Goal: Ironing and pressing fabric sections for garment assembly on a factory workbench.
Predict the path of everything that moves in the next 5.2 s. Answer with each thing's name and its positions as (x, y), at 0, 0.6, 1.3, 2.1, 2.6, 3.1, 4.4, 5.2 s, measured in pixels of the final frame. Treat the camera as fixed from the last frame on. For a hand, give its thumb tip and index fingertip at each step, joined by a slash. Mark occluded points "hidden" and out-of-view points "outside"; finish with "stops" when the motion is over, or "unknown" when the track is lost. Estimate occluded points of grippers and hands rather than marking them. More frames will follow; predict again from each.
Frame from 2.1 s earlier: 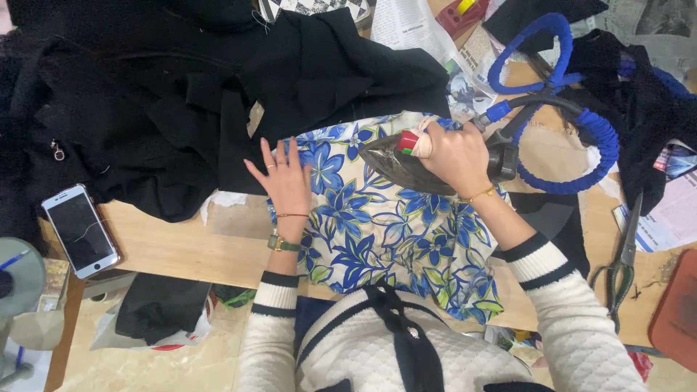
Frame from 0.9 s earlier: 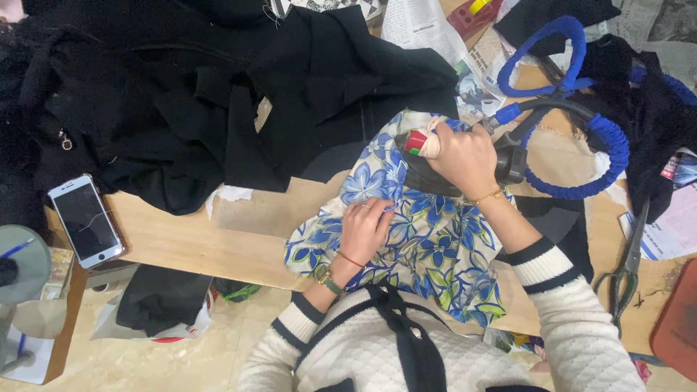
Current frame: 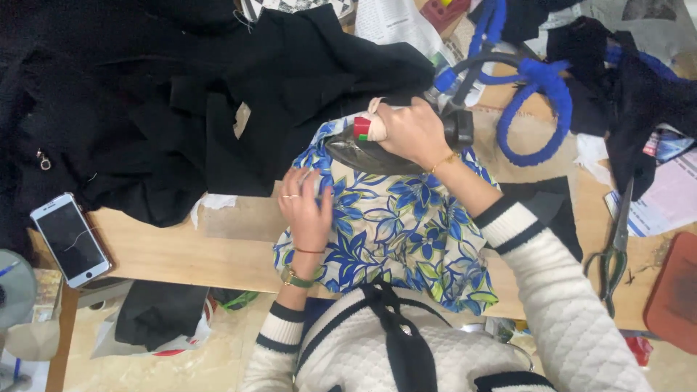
steam iron with red handle and blue hose: (392, 144) (419, 155) stops
blue floral cloth: (383, 218) (385, 208) (388, 214) (368, 206) (386, 209) (395, 217) (405, 220) (403, 218)
small black fabric piece with grey interfacing: (541, 207) (541, 207) (541, 207) (516, 221) (599, 235) stops
left hand: (331, 186)/(318, 173) (426, 266)/(429, 245) (452, 253)/(450, 256) (365, 223)/(366, 223) (495, 262)/(493, 257) (510, 289)/(517, 275) (500, 266)/(503, 257) (451, 277)/(457, 237)
right hand: (377, 134)/(381, 117) (405, 150)/(409, 137) (501, 176)/(509, 162) (556, 218)/(576, 207) (489, 197)/(469, 190) (523, 187)/(527, 178) (536, 206)/(536, 189) (410, 171)/(415, 136)

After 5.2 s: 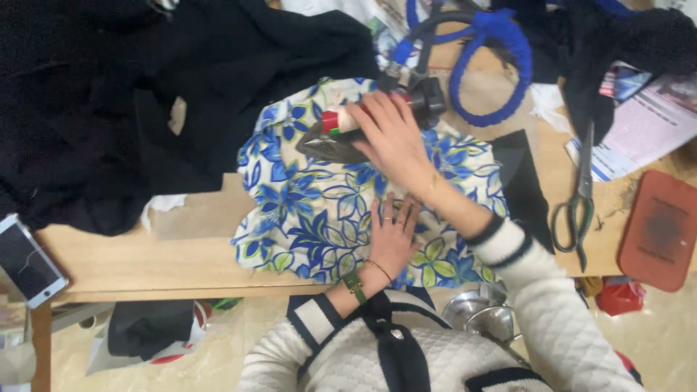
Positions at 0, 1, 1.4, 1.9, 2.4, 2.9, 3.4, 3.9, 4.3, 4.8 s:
steam iron with red handle and blue hose: (368, 125) (461, 202) (461, 193) (471, 207) (497, 213) (462, 202) (448, 195) (448, 198) (446, 196) (470, 209)
blue floral cloth: (365, 194) (365, 190) (370, 190) (374, 197) (401, 222) (394, 223) (387, 216) (392, 220) (389, 218) (396, 219)
left hand: (420, 246)/(419, 206) (351, 172)/(347, 160) (311, 112)/(298, 93) (351, 149)/(348, 148) (425, 284)/(424, 283) (380, 217)/(382, 214) (398, 223)/(392, 214) (399, 222)/(395, 215) (403, 230)/(396, 215) (382, 231)/(387, 214)
right hand: (357, 143)/(352, 106) (450, 194)/(463, 185) (448, 182)/(458, 177) (457, 203)/(468, 196) (467, 205)/(482, 202) (432, 185)/(443, 173) (418, 178)/(430, 167) (418, 176)/(431, 169) (418, 176)/(430, 169) (444, 191)/(454, 182)

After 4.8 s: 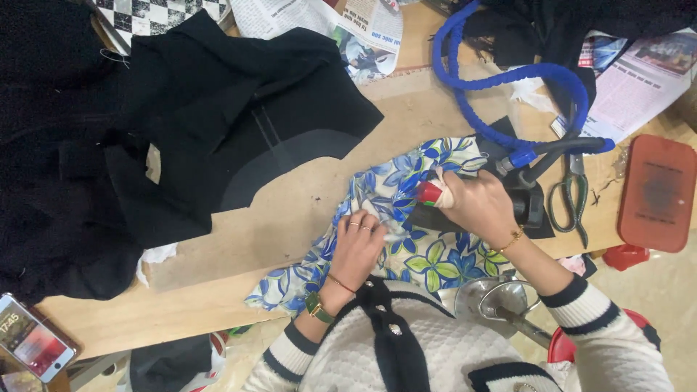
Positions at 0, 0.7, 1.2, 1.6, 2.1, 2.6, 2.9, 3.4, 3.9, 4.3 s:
steam iron with red handle and blue hose: (466, 207) (471, 199) (440, 193) (437, 193) (439, 192) (442, 195) (457, 198) (448, 202) (453, 202) (465, 196)
blue floral cloth: (394, 229) (393, 232) (395, 249) (399, 246) (403, 242) (402, 249) stops
left hand: (382, 243)/(384, 226) (385, 216)/(386, 206) (392, 235)/(387, 230) (390, 240)/(387, 234) (380, 242)/(383, 231) (386, 240)/(391, 233) (388, 240)/(395, 233) (391, 241)/(397, 235) (395, 239)/(401, 239) (395, 236)/(401, 228)
right hand: (437, 195)/(446, 184) (447, 187)/(463, 176) (411, 171)/(429, 161) (406, 171)/(430, 163) (405, 172)/(430, 159) (409, 177)/(432, 162) (429, 181)/(449, 165) (417, 180)/(441, 171) (422, 191)/(441, 172) (443, 191)/(458, 172)

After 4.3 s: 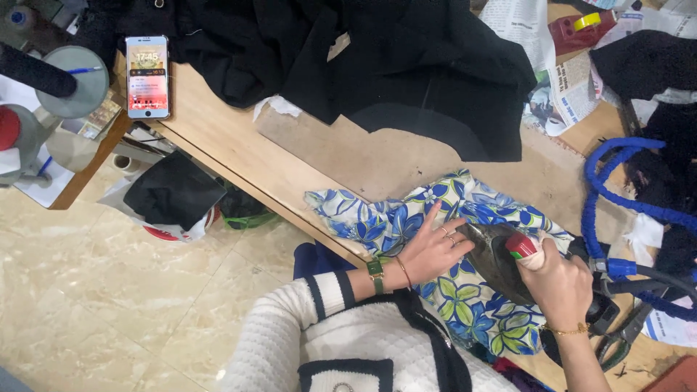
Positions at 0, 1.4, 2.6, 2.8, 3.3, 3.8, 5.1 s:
steam iron with red handle and blue hose: (531, 270) (558, 300) (605, 268) (606, 264) (591, 272) (590, 285) (589, 278)
blue floral cloth: (449, 261) (448, 252) (450, 255) (444, 251) (443, 255) (445, 280) (445, 267)
left hand: (458, 248)/(468, 247) (484, 272)/(485, 242) (471, 230)/(478, 207) (466, 213)/(478, 185) (465, 210)/(467, 206) (468, 303)/(472, 302) (441, 211)/(443, 213)
right hand: (516, 252)/(542, 248) (538, 283)/(548, 295) (583, 260)/(595, 264) (582, 258)/(595, 260) (564, 275)/(581, 274) (556, 293)/(571, 287) (567, 288)/(581, 282)

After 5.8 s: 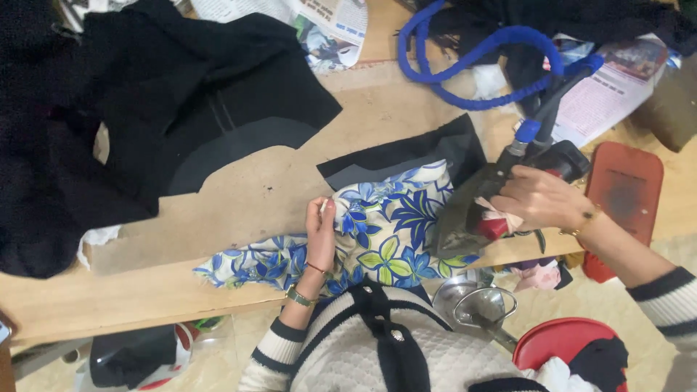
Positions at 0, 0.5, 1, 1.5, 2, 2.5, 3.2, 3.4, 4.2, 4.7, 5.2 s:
steam iron with red handle and blue hose: (499, 204) (630, 207) (644, 194) (641, 195) (633, 200) stops
blue floral cloth: (368, 234) (377, 248) (347, 258) (347, 261) (343, 255) stops
small black fabric piece with grey interfacing: (408, 158) (408, 158) (408, 158) (408, 158) (422, 169) (430, 166) (412, 28) outside (410, 22) (395, 20) (390, 20)
left hand: (330, 203)/(335, 205) (378, 256)/(382, 254) (359, 266)/(351, 241) (354, 236)/(345, 222) (339, 178)/(324, 159) (331, 166)/(325, 167) (315, 73)/(308, 63) (307, 42)/(298, 34) (304, 35)/(301, 24) (293, 25)/(288, 12) (277, 23)/(272, 9)
right hand: (504, 209)/(506, 206) (642, 200)/(643, 213) (653, 197)/(675, 197) (670, 209)/(678, 166) (487, 198)/(503, 179) (516, 192)/(520, 200) outside unknown

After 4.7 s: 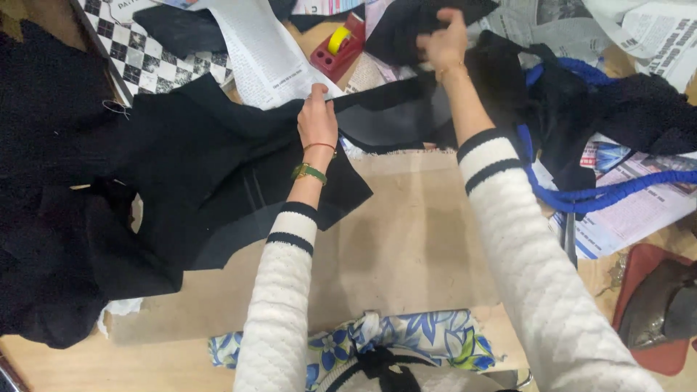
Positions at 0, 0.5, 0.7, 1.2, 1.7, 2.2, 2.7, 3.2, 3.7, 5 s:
blue floral cloth: (359, 335) (359, 335) (359, 335) (351, 339) (357, 337) (380, 285) stops
large black garment with neckline interfacing: (229, 174) (229, 174) (229, 174) (229, 174) (229, 174) (225, 172) (238, 163) (215, 197) (236, 185) (200, 187)
left hand: (330, 103)/(327, 92) (315, 102)/(312, 90) (321, 117)/(316, 104) (302, 247)/(275, 221) (240, 279)/(209, 260) (199, 264)/(199, 252) (183, 253)/(186, 246) (103, 264)/(114, 262) (158, 221)/(161, 217) (199, 257)/(206, 251)
right hand: (422, 36)/(441, 13) (478, 83)/(482, 69) (485, 176)/(489, 163) (371, 356)/(369, 314) (387, 310)/(384, 287) (387, 222)/(398, 199) (355, 184)/(370, 166) (375, 216)/(373, 200) (336, 201)/(342, 185) (274, 226)/(261, 212)

